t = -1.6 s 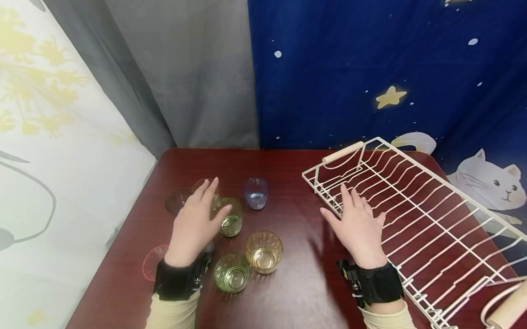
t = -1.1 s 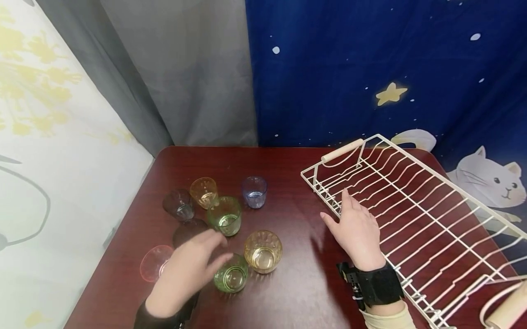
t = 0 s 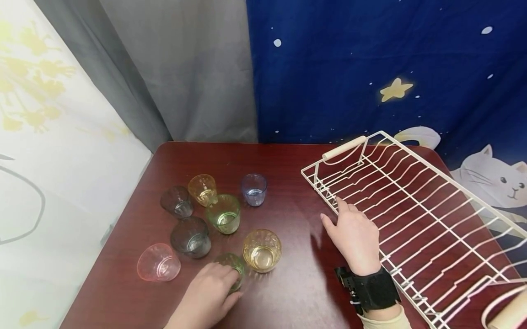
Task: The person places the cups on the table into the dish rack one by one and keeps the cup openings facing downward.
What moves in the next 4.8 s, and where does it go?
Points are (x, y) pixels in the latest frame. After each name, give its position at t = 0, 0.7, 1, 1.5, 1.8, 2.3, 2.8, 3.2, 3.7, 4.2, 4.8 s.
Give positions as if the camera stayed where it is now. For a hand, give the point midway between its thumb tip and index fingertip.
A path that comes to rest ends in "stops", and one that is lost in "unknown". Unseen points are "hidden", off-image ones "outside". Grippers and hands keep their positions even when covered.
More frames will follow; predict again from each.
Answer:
green drinking glass: (232, 271) (218, 262) (216, 249) (222, 221) (239, 219) (266, 209) (279, 211) (279, 209) (282, 193) (318, 158) (343, 145)
left hand: (243, 290) (227, 273) (221, 254) (225, 226) (240, 219) (264, 211) (276, 214) (275, 211) (266, 208) (270, 239) (279, 270)
right hand: (335, 207) (337, 206) (338, 204) (337, 203) (340, 200) (323, 197) (292, 210) (291, 209) (295, 191) (325, 152) (351, 132)

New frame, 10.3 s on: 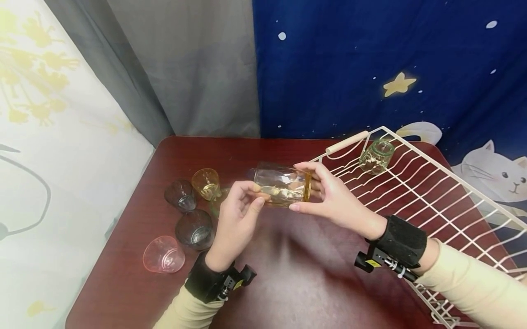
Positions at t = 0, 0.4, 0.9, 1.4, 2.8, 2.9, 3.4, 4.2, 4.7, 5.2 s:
large amber drinking glass: (282, 184) (286, 182) (297, 181) (307, 176) (360, 160) (366, 160) (388, 161) (406, 170) (404, 173) (400, 175)
pink drinking glass: (164, 254) (164, 254) (164, 254) (164, 254) (164, 254) (164, 254) (164, 254) (164, 254) (184, 257) (177, 249)
left hand: (266, 195) (269, 192) (274, 199) (250, 207) (189, 243) (187, 245) (184, 254) (183, 256) stops
right hand: (298, 186) (303, 182) (310, 172) (321, 166) (373, 151) (378, 151) (398, 153) (413, 160) (411, 163) (407, 164)

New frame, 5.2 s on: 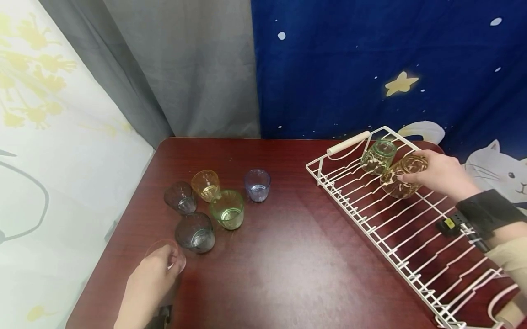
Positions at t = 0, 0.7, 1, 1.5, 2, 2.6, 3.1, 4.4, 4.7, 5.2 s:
pink drinking glass: (171, 256) (171, 255) (171, 253) (170, 253) (150, 242) (149, 218) (189, 206) (278, 218) (290, 221) (293, 217)
left hand: (183, 263) (183, 265) (178, 264) (176, 256) (157, 238) (150, 219) (182, 209) (269, 226) (277, 229) (279, 228)
right hand: (410, 164) (410, 164) (410, 164) (410, 163) (409, 152) (377, 152) (351, 165) (299, 204) (298, 210) (299, 211)

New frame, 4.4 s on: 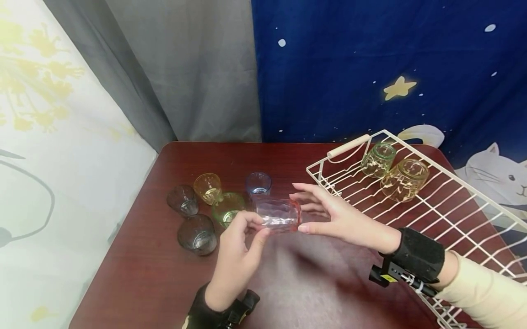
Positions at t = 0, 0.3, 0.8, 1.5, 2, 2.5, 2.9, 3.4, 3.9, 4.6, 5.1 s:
pink drinking glass: (278, 215) (289, 217) (292, 214) (304, 195) (333, 173) (370, 163) (391, 163) (416, 169) (432, 178) (444, 190) (440, 195)
left hand: (270, 227) (278, 229) (280, 228) (280, 227) (251, 221) (227, 226) (217, 231) (216, 234) stops
right hand: (299, 205) (298, 211) (300, 212) (320, 191) (352, 172) (388, 161) (409, 160) (430, 160) (446, 168) (456, 184) (455, 188)

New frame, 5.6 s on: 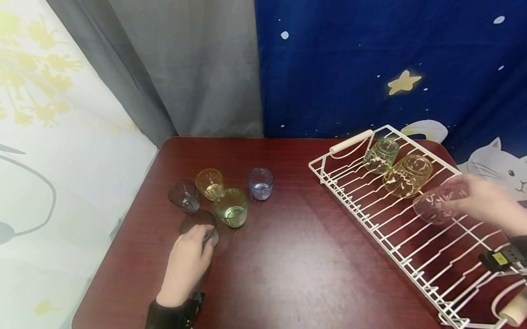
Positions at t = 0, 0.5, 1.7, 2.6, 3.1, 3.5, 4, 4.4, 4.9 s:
large smoky gray drinking glass: (201, 227) (200, 226) (196, 228) (194, 212) (221, 206) (242, 203) (272, 202) (292, 204) (293, 198)
left hand: (215, 234) (214, 237) (204, 231) (189, 215) (202, 209) (218, 206) (248, 209) (267, 211) (270, 210)
right hand: (449, 195) (447, 196) (438, 190) (395, 159) (361, 164) (335, 173) (312, 193) (304, 203) (304, 202)

